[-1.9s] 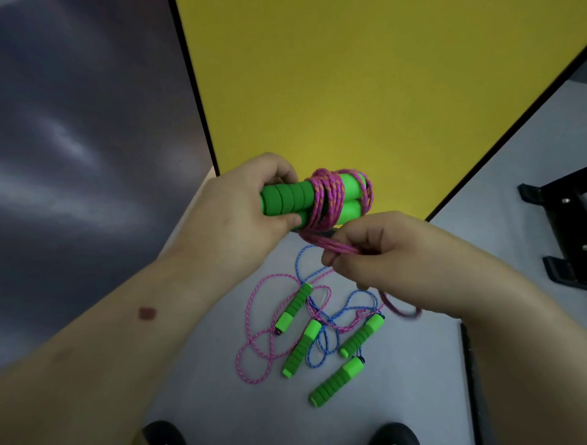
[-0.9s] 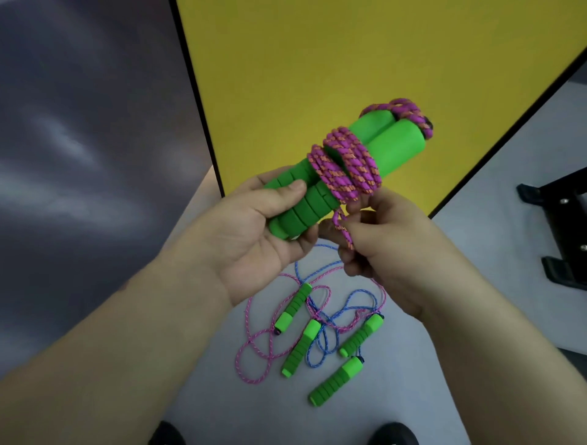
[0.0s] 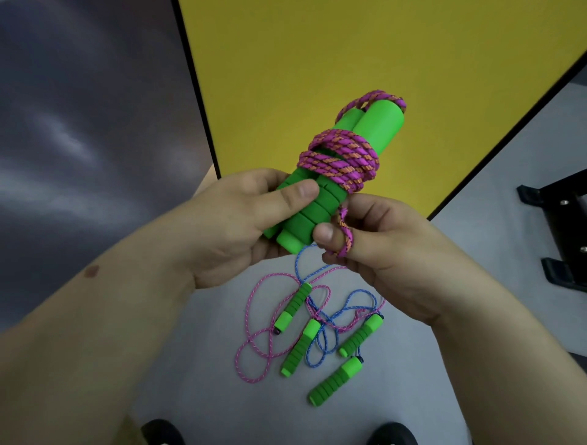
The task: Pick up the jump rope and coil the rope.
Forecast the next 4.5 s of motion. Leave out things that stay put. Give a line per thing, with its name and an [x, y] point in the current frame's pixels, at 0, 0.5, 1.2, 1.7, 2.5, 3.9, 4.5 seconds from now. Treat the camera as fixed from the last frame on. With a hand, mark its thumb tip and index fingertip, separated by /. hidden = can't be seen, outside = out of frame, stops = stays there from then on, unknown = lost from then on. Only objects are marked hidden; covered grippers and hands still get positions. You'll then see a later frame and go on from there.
pink-and-orange jump rope with green handles: [338, 165] [315, 156] [285, 173] [309, 171] [335, 204] [318, 250] [322, 226]
left hand: [314, 191]/[324, 203] [307, 171]/[326, 184] [302, 188]/[311, 188] [317, 209]/[315, 194] [333, 239]/[318, 178] [316, 211]/[330, 207] [318, 172]/[328, 183]
right hand: [317, 235]/[307, 224] [317, 236]/[335, 200] [322, 249]/[314, 234] [329, 213]/[326, 204] [351, 190]/[364, 161] [338, 203]/[332, 219] [348, 176]/[339, 188]

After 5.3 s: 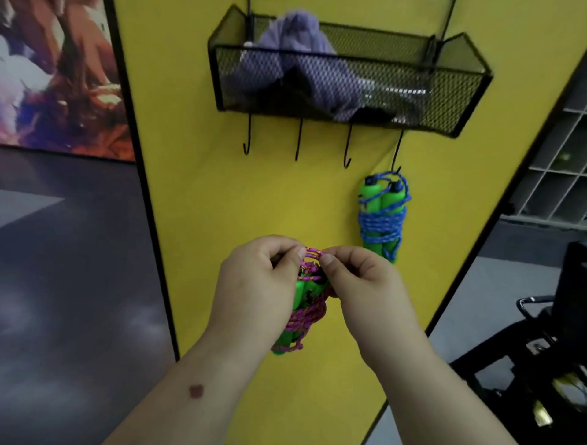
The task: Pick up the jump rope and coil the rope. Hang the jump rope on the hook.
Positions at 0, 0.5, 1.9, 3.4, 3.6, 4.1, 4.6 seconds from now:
pink-and-orange jump rope with green handles: [305, 306] [346, 216] [339, 218] hidden hidden hidden hidden
left hand: [302, 246]/[310, 257] [339, 151]/[344, 162] [309, 191]/[305, 177] outside outside outside outside
right hand: [323, 255]/[317, 262] [367, 162]/[358, 174] [363, 215]/[362, 198] outside outside outside outside

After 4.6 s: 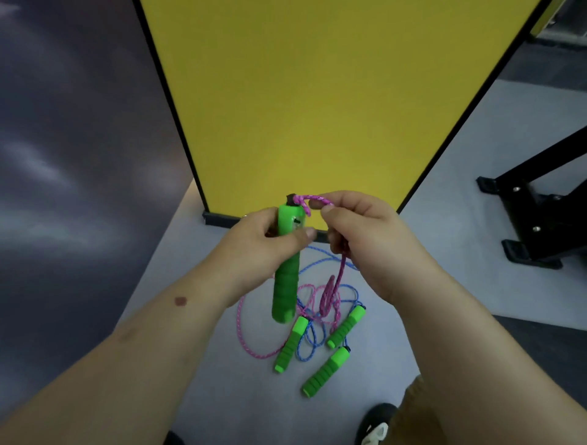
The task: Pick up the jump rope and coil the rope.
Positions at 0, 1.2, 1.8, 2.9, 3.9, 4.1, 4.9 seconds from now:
pink-and-white jump rope with green handles: [293, 257] [294, 241] [293, 237] [295, 236] [292, 230] [268, 215] [265, 214]
left hand: [312, 229]/[301, 232] [322, 228]/[315, 222] [321, 220]/[320, 217] [325, 227]/[317, 217] [327, 222]/[318, 211] [295, 180]/[280, 168] [289, 181]/[274, 168]
right hand: [324, 211]/[309, 212] [325, 207]/[311, 208] [324, 203]/[308, 215] [330, 202]/[319, 198] [330, 194]/[319, 191] [307, 228]/[296, 235] [312, 237]/[302, 242]

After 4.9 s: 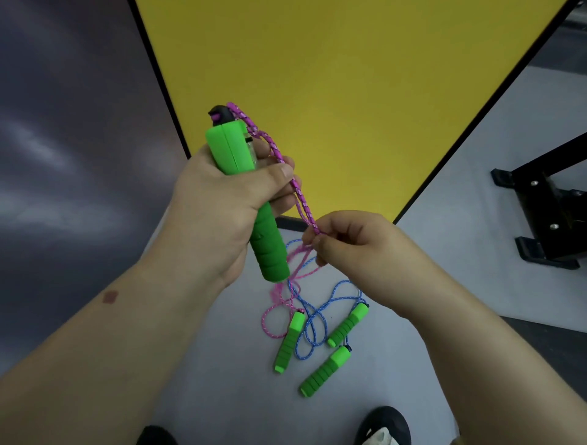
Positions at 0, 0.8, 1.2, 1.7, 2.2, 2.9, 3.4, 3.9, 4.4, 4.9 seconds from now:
pink-and-white jump rope with green handles: [260, 209] [276, 229] [233, 205] [250, 216] [243, 218] [289, 242] [257, 212] [275, 235] [295, 249] [285, 231]
left hand: [288, 171]/[270, 154] [312, 200]/[293, 186] [244, 168]/[231, 161] [273, 187]/[255, 176] [260, 197]/[255, 189] [316, 233]/[304, 225] [281, 172]/[268, 160] [310, 206]/[297, 189] [338, 239]/[332, 213] [327, 226]/[321, 197]
right hand: [314, 237]/[303, 244] [322, 241]/[304, 243] [328, 214]/[318, 230] [347, 191]/[344, 212] [405, 147]/[398, 192] [346, 188]/[329, 179] [302, 242]/[289, 245] [330, 205]/[310, 186] [334, 190]/[320, 187] [341, 182]/[328, 180]

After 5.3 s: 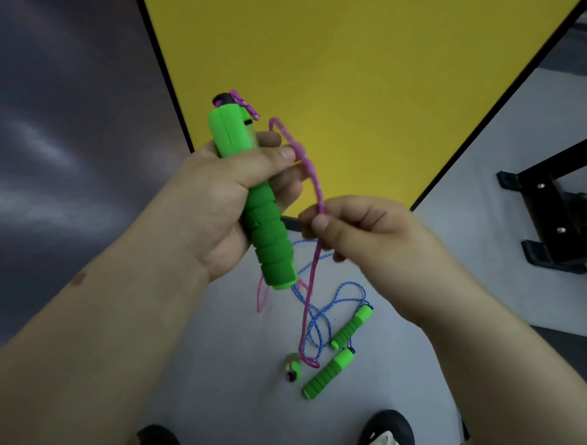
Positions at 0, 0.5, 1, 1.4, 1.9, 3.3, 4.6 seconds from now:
pink-and-white jump rope with green handles: [259, 200] [267, 207] [274, 209] [303, 224] [305, 242] [317, 252] [303, 223]
left hand: [293, 160]/[283, 142] [303, 172]/[289, 155] [308, 174]/[295, 158] [348, 211]/[340, 182] [350, 229]/[345, 196] [353, 218]/[340, 208] [342, 252]/[358, 234]
right hand: [314, 221]/[302, 226] [318, 227]/[304, 232] [326, 218]/[310, 231] [347, 187]/[327, 174] [352, 179]/[338, 174] [349, 181]/[331, 185] [330, 152]/[328, 223]

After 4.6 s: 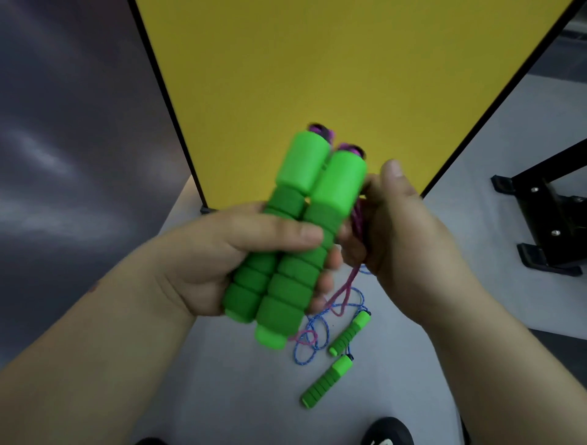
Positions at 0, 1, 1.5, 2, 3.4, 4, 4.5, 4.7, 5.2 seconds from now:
pink-and-white jump rope with green handles: [295, 235] [269, 207] [298, 292] [268, 198] [253, 173] [305, 297] [269, 175] [262, 185] [313, 294]
left hand: [334, 263]/[350, 244] [293, 223]/[284, 210] [289, 329]/[305, 282] [286, 219]/[265, 179] [258, 198]/[237, 169] [280, 323]/[313, 272] [274, 199]/[267, 179] [269, 214]/[253, 179] [280, 314]/[315, 268]
right hand: [321, 165]/[320, 234] [324, 219]/[313, 240] [316, 228]/[324, 228] [321, 222]/[323, 243] [331, 239]/[311, 241] [325, 228]/[324, 207] [323, 224]/[311, 254] [322, 222]/[314, 239] [337, 202]/[337, 218]

